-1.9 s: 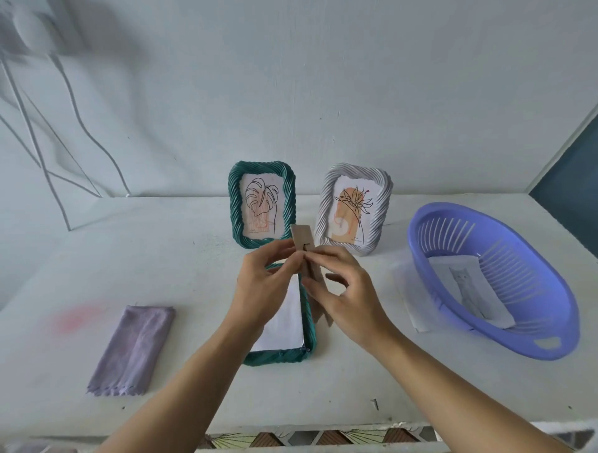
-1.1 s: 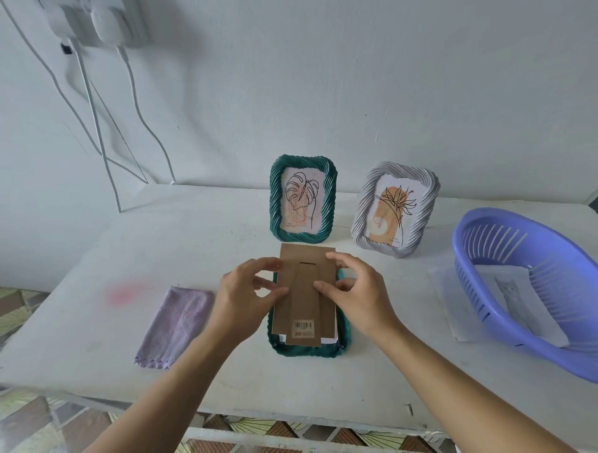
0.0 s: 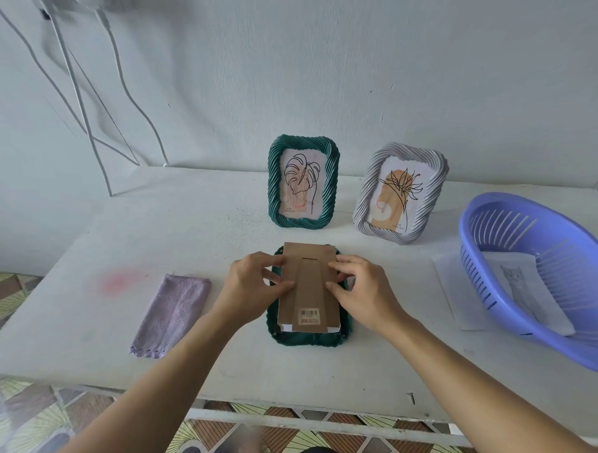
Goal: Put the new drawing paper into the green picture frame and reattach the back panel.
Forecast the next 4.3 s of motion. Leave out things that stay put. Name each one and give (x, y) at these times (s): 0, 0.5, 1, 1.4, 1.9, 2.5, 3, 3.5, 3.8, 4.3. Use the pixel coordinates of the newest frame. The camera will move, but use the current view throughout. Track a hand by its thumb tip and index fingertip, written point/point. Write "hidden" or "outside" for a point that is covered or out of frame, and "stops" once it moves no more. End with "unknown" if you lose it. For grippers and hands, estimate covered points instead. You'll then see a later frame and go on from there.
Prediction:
left hand: (292, 281)/(285, 258) (279, 277)/(286, 254) (286, 289)/(278, 265) (284, 290)/(280, 272) stops
right hand: (328, 283)/(330, 261) (350, 268)/(345, 257) (344, 273)/(338, 264) (343, 276)/(337, 267) (344, 273)/(339, 263) (333, 271)/(332, 263) (328, 289)/(332, 270) (330, 285)/(332, 260) (329, 285)/(330, 261) (334, 271)/(336, 262)

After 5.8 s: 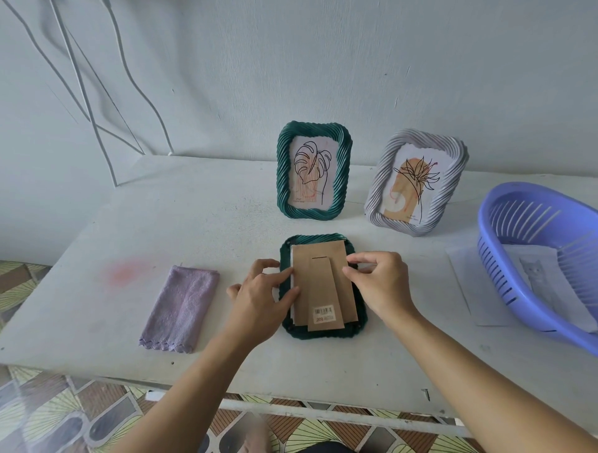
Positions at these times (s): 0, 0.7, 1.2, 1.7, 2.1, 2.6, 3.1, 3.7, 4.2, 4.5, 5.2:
left hand: (295, 283)/(293, 266) (299, 283)/(294, 267) (308, 293)/(293, 270) (309, 293)/(292, 270) (299, 297)/(296, 283) (299, 313)/(297, 282) (301, 308)/(301, 294) (292, 311)/(294, 295) (310, 315)/(293, 276) (312, 315)/(315, 275) (316, 290)/(343, 291)
right hand: (346, 267)/(347, 258) (337, 266)/(342, 260) (338, 271)/(337, 263) (342, 288)/(336, 268) (342, 287)/(338, 267) (342, 286)/(339, 268) (341, 290)/(340, 272) (338, 289)/(338, 269) (339, 292)/(342, 276) (347, 292)/(346, 273) (356, 314)/(358, 300)

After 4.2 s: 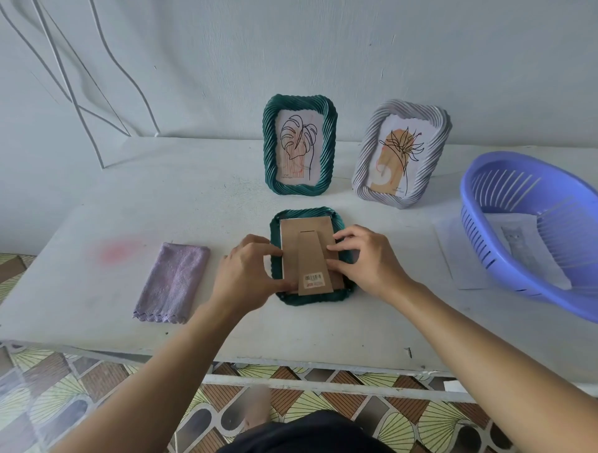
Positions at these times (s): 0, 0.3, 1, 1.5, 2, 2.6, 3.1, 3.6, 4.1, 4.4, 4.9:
left hand: (298, 284)/(282, 249) (300, 284)/(303, 246) (303, 259)/(330, 261) (303, 264)/(333, 256) (328, 278)/(340, 260) (327, 276)/(340, 260) (326, 277)/(322, 255) (326, 277)/(317, 248) (314, 252)/(316, 244) (316, 254)/(316, 230) (306, 248)/(314, 229)
right hand: (327, 262)/(329, 247) (334, 262)/(334, 244) (343, 282)/(345, 269) (348, 291)/(348, 284) (340, 283)/(346, 281) (342, 286)/(346, 283) (346, 284)/(346, 287) (346, 292)/(343, 287) (336, 230)/(336, 217) (331, 222)/(331, 210) (331, 225)/(327, 215)

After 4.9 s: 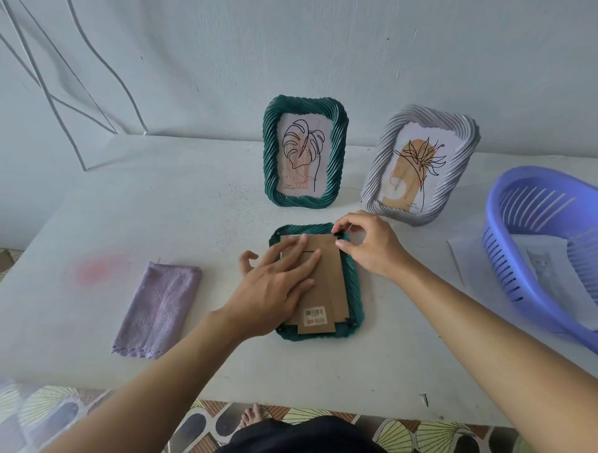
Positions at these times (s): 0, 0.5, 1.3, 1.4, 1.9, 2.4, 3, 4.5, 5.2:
left hand: (310, 275)/(319, 250) (289, 250)/(287, 238) (293, 239)/(283, 230) (293, 239)/(283, 231) (286, 255)/(284, 244) (292, 334)/(284, 317) (289, 332)/(281, 320) (289, 326)/(283, 332) (293, 276)/(288, 268)
right hand: (338, 243)/(334, 233) (338, 242)/(333, 231) (322, 244)/(334, 233) (322, 244)/(334, 233) (323, 245)/(335, 233) (308, 305)/(303, 289) (309, 306)/(305, 286) (313, 296)/(322, 282) (331, 275)/(334, 260)

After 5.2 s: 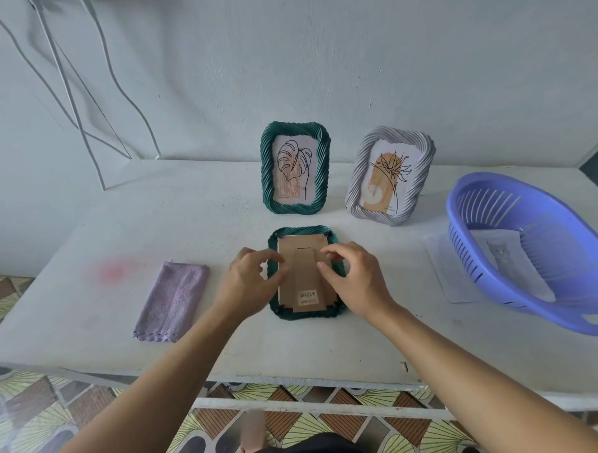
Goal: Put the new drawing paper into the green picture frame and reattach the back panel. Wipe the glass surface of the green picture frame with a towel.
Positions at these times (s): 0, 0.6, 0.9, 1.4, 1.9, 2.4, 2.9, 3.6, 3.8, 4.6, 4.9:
green picture frame: (306, 273) (308, 271) (307, 270) (304, 264) (297, 242) (286, 261) (289, 278) (289, 274) (288, 278) (285, 281) (285, 281)
left hand: (288, 266)/(284, 261) (306, 264)/(297, 257) (321, 276)/(300, 254) (331, 266)/(310, 239) (297, 246)/(314, 231) (256, 252)/(261, 229) (260, 280)/(256, 261) (257, 283)/(256, 260) (254, 284)/(254, 260) (190, 292)/(178, 267) (180, 289)/(162, 280)
right hand: (320, 264)/(322, 252) (327, 261)/(343, 240) (328, 254)/(339, 237) (322, 234)/(326, 226) (316, 234)/(321, 218) (311, 245)/(320, 222) (312, 283)/(317, 248) (311, 263)/(317, 231) (312, 272)/(318, 236) (311, 269)/(311, 245) (309, 271)/(311, 248)

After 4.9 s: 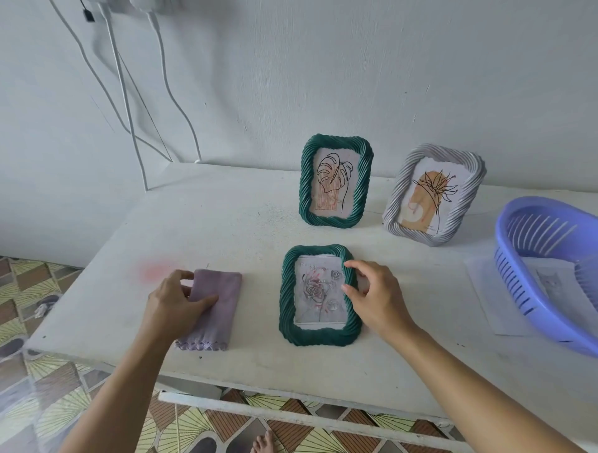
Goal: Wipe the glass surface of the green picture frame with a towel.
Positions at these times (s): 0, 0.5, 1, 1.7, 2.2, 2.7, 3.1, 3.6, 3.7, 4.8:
lilac folded towel: (209, 310) (245, 259) (296, 259) (296, 252) (303, 258) (343, 262) (318, 261) (325, 275) (325, 275) (309, 276)
left hand: (216, 295)/(200, 284) (239, 249)/(237, 237) (290, 267)/(284, 257) (292, 244)/(292, 230) (290, 223)/(299, 225) (298, 250)/(296, 233) (293, 312)/(290, 276) (291, 312)/(292, 282) (290, 313)/(293, 276) (303, 336)/(291, 272)
right hand: (345, 287)/(347, 263) (343, 292)/(347, 274) (340, 300)/(346, 276) (312, 250)/(306, 234) (310, 233)/(306, 220) (349, 246)/(354, 234) (338, 272)/(327, 255) (328, 295)/(314, 278) (329, 294)/(314, 278) (312, 292)/(304, 285)

